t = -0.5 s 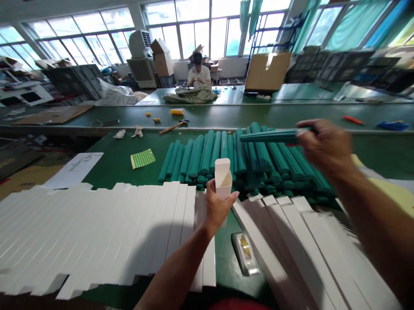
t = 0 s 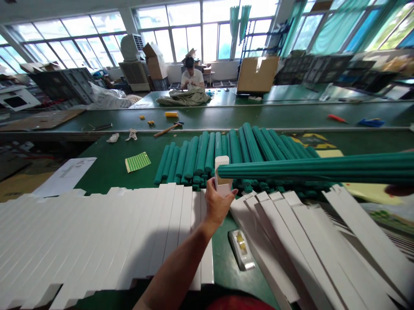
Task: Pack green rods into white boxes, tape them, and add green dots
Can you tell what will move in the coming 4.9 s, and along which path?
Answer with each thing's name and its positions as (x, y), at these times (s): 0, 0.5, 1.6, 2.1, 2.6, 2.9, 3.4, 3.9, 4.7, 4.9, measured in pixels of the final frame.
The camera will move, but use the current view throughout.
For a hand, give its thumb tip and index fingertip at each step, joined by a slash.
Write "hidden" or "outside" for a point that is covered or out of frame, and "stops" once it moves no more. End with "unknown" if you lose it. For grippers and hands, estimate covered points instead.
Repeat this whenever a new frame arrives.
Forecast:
long white box: (223, 183) (238, 194) (231, 194) (224, 198) (221, 198) (221, 198) (223, 198) (223, 198) (224, 203) (225, 204)
left hand: (234, 190)/(217, 179) (249, 201)/(230, 183) (229, 199)/(230, 184) (222, 190)/(222, 177) (220, 185)/(223, 173) (220, 184)/(223, 173) (222, 190)/(226, 177) (223, 189)/(229, 177) (225, 193)/(232, 180) (225, 194)/(232, 181)

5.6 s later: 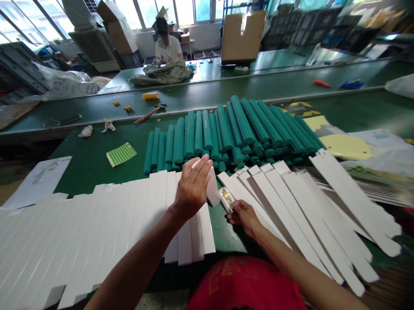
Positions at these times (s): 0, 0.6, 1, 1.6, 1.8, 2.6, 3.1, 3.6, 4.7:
long white box: (211, 184) (226, 187) (221, 186) (210, 194) (211, 197) (202, 201) (212, 185) (217, 219) (241, 232)
long white box: hidden hidden hidden hidden hidden hidden hidden (260, 211) (256, 202)
left hand: (209, 177)/(216, 162) (211, 175)/(218, 160) (210, 176)/(217, 160) (206, 173)/(204, 149) (211, 177)/(208, 151) (211, 180)/(216, 160) (223, 178)/(208, 156) (214, 192)/(204, 178) (256, 180)/(245, 162)
right hand: (231, 204)/(234, 207) (237, 210)/(241, 213) (235, 209)/(236, 212) (230, 212)/(236, 222) (232, 189)/(232, 195) (211, 167)/(223, 164) (211, 194)/(216, 186) (213, 204)/(217, 207) (228, 228)/(227, 224)

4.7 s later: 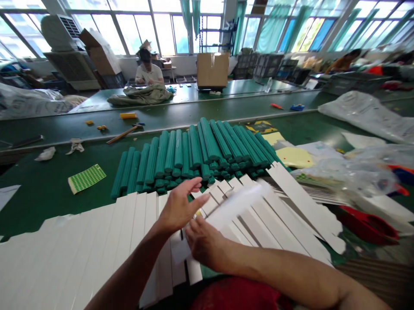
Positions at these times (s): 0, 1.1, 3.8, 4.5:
long white box: (223, 217) (204, 232) hidden (202, 219)
bundle of green rods: hidden hidden (196, 211) (205, 211)
left hand: (207, 197)/(201, 179) (190, 221)/(210, 198) unknown
right hand: (193, 249)/(193, 245) (212, 263)/(196, 240) (198, 207)/(212, 207) (206, 199)/(200, 198)

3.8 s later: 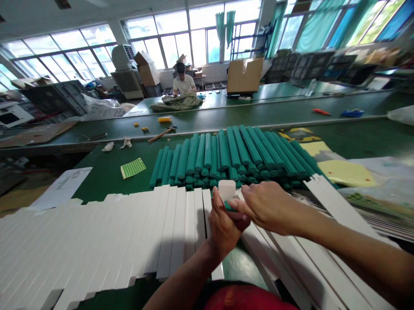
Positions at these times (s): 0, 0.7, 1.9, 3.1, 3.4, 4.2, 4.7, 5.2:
long white box: hidden (234, 213) (228, 214) (216, 224) (216, 228) (217, 243) (214, 239) (219, 241)
right hand: (233, 201)/(244, 205) (238, 196)/(232, 195) (219, 215)/(225, 193) (229, 220)/(229, 226) (226, 221)/(227, 225) (233, 235)/(232, 237) (232, 232)/(230, 238) unknown

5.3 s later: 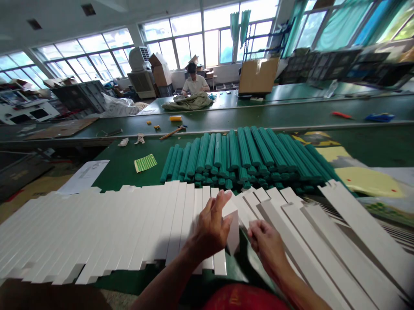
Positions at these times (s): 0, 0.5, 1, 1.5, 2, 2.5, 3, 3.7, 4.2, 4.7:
long white box: (231, 226) (239, 225) (232, 225) (233, 222) (219, 234) (225, 223) stops
long white box: hidden hidden hidden hidden (280, 236) (286, 240) (306, 238) (266, 216) (253, 224) (220, 225)
left hand: (228, 221)/(226, 196) (238, 221)/(231, 196) (237, 232)/(242, 211) (239, 202)/(226, 180) (204, 201)/(201, 187) (225, 197)/(221, 186) (275, 214)/(279, 213) (245, 248)/(248, 249) (257, 238)/(243, 205) (225, 225)/(210, 204)
right hand: (247, 223)/(249, 237) (240, 212)/(247, 229) (242, 217)/(250, 235) (228, 226)/(233, 225) (200, 218)/(203, 223) (291, 237)/(307, 228) (302, 230)/(304, 217) (313, 227)/(280, 201) (249, 251)/(243, 228) (239, 217)/(237, 223)

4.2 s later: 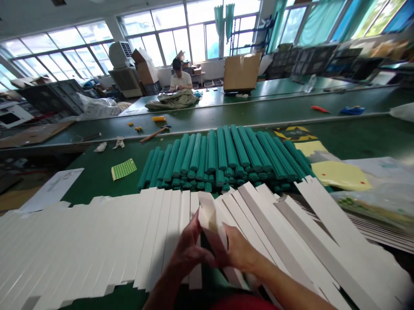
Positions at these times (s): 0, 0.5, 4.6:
long white box: (217, 237) (179, 243) (215, 233)
left hand: (214, 257)/(211, 214) (184, 243)/(174, 217) (233, 242)/(202, 210)
right hand: (211, 269)/(210, 240) (215, 223)/(214, 228) (225, 216)/(220, 207)

